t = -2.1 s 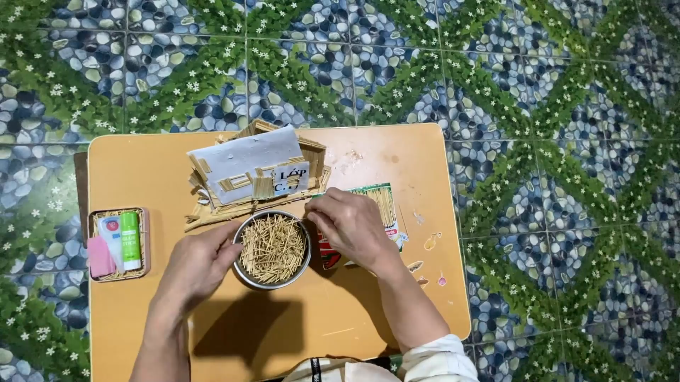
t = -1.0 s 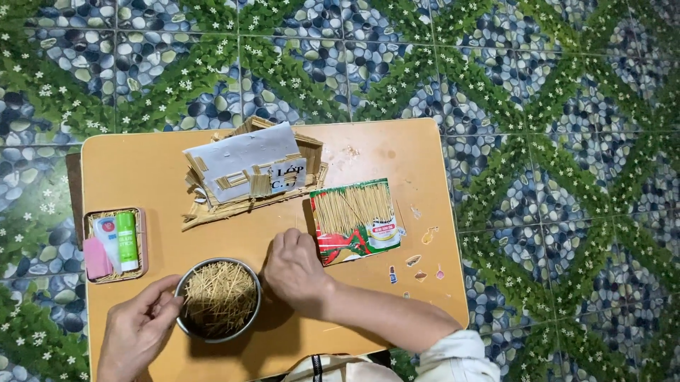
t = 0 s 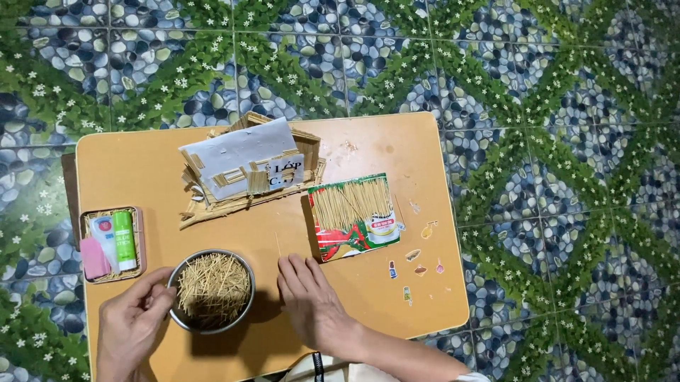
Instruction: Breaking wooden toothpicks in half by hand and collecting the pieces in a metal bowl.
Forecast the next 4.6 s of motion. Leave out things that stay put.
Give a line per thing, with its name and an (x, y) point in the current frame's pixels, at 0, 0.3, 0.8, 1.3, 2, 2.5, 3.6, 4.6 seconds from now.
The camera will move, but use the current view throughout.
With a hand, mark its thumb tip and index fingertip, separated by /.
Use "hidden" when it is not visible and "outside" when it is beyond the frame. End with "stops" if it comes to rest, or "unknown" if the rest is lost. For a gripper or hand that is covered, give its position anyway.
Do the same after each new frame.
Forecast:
metal bowl of toothpick pieces: (211, 291) (226, 270) (237, 264) (248, 261) stops
wooden toothpick: hidden hidden (313, 314) (303, 286) (324, 282) hidden hidden hidden
left hand: (169, 292)/(172, 275) (183, 273)/(188, 253) (196, 263)/(199, 245) (212, 259)/(212, 241) (213, 258)/(213, 241) (194, 293)/(198, 288) (302, 300)/(304, 288) (322, 300)/(326, 297)
right hand: (286, 317)/(278, 269) (306, 302)/(300, 285) (320, 298)/(314, 295) (314, 286)/(314, 289) (340, 289)/(343, 283) (350, 278)/(349, 277) (340, 285)/(342, 288) (346, 304)/(351, 300)

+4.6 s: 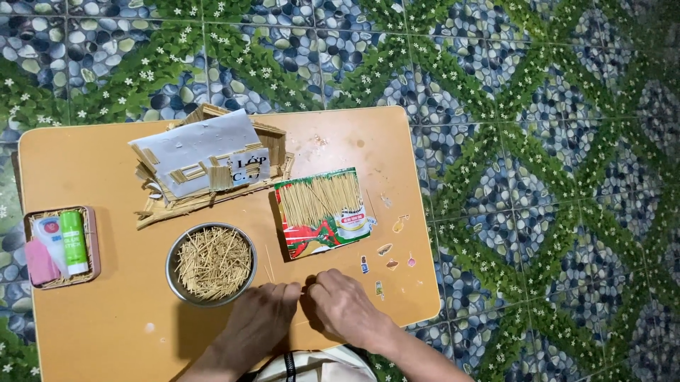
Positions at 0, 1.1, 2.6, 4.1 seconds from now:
wooden toothpick: (269, 261) (262, 266) (213, 226) hidden
left hand: (289, 299)/(294, 296) (250, 307)/(251, 292) (188, 231)/(191, 225) (190, 238)/(195, 228)
right hand: (313, 302)/(317, 298) (283, 272)/(273, 270) (244, 220)/(245, 214) (327, 192)/(329, 202)

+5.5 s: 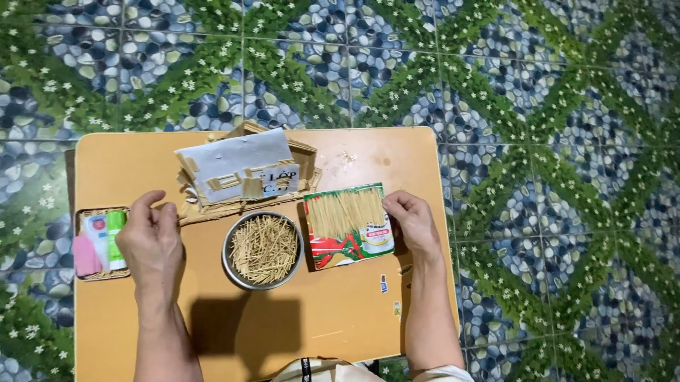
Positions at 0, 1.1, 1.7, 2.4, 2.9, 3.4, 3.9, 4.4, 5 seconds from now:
metal bowl of toothpick pieces: (262, 249) (262, 249) (262, 249) (262, 249) (262, 246) (275, 208) stops
green and red box with whole toothpicks on top: (348, 225) (362, 214) (363, 212) (346, 189) (348, 173) (353, 157) stops
model stick house with white paper roof: (246, 172) (246, 172) (243, 170) (207, 159) (207, 152) stops
left hand: (167, 208)/(164, 196) (185, 221)/(180, 213) (215, 223)/(210, 215) (190, 200)/(179, 205) (234, 221)/(238, 215) (242, 181)/(249, 175) (266, 181)/(275, 168) (276, 179)/(283, 168) (307, 187)/(302, 189)
right hand: (385, 201)/(383, 205) (400, 193)/(399, 196) (401, 192)/(400, 196) (383, 175)/(381, 179) (384, 156)/(382, 161) (402, 138)/(403, 136) (304, 172)/(296, 162) (307, 174)/(305, 168) (308, 168)/(312, 174)

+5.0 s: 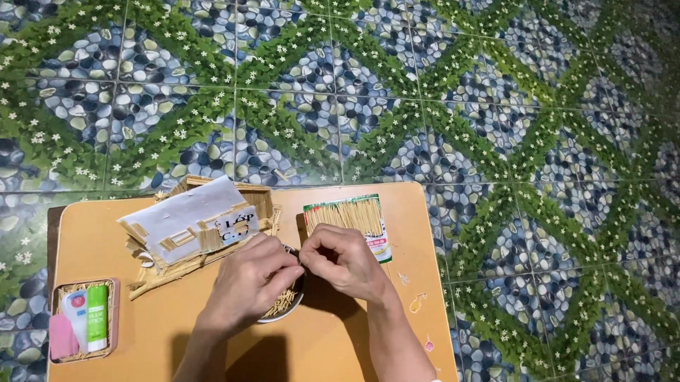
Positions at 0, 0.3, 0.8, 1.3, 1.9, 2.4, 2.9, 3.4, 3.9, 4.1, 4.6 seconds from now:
left hand: (301, 269)/(295, 269) (281, 267)/(283, 254) (261, 260)/(261, 256) (257, 266)/(264, 248) (266, 281)/(256, 271) (232, 265)/(232, 269) (268, 266)/(271, 264) (243, 255)/(262, 236) (239, 252)/(262, 235) (243, 258)/(265, 240) (252, 255)/(250, 257)
right hand: (302, 254)/(306, 260) (338, 231)/(337, 239) (348, 214)/(351, 227) (292, 256)/(288, 244) (291, 262)/(280, 245) (286, 254)/(281, 246) (290, 267)/(296, 269) (351, 228)/(352, 236) (337, 226)/(344, 237) (328, 230)/(334, 239) (316, 241)/(318, 248)

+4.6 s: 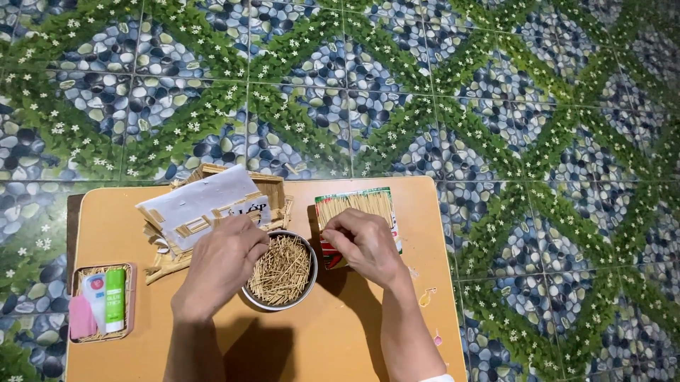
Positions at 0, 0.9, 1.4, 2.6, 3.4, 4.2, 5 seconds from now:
left hand: (264, 243)/(262, 245) (241, 264)/(257, 252) (226, 265)/(251, 262) (229, 260)/(252, 265) (269, 268)/(279, 256) (256, 252)/(260, 254) (265, 264)/(274, 256)
right hand: (328, 230)/(329, 237) (294, 267)/(282, 247) (266, 282)/(270, 283) (278, 269)/(281, 273) (282, 250)/(281, 255) (299, 277)/(304, 272) (291, 258)/(291, 258)

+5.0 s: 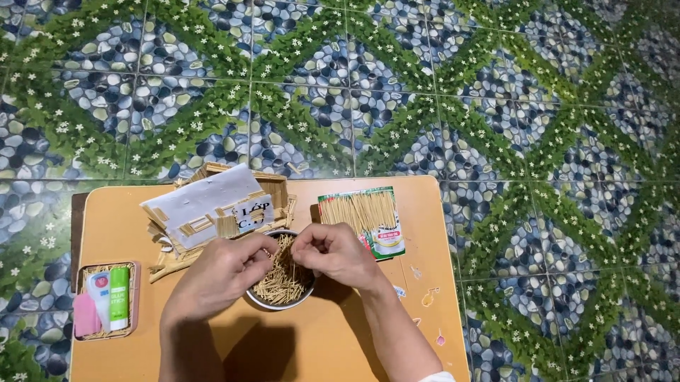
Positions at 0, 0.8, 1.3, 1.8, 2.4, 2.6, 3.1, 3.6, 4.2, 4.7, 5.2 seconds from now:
left hand: (268, 263)/(278, 254) (257, 260)/(268, 247) (252, 260)/(270, 249) (281, 272)/(297, 246) (245, 261)/(256, 275) (245, 258)/(251, 272) (256, 266)/(257, 272) (255, 263)/(269, 263) (266, 262)/(275, 258) (254, 261)/(259, 256) (255, 264)/(268, 251)
right hand: (294, 256)/(294, 256) (362, 212)/(360, 212) (308, 269)/(312, 264) (303, 266)/(311, 269) (309, 265)/(309, 271) (305, 262)/(307, 257) (292, 272)/(288, 266) (291, 271)/(299, 272) (280, 267)/(271, 258) (281, 276)/(276, 256) (278, 265)/(285, 267)

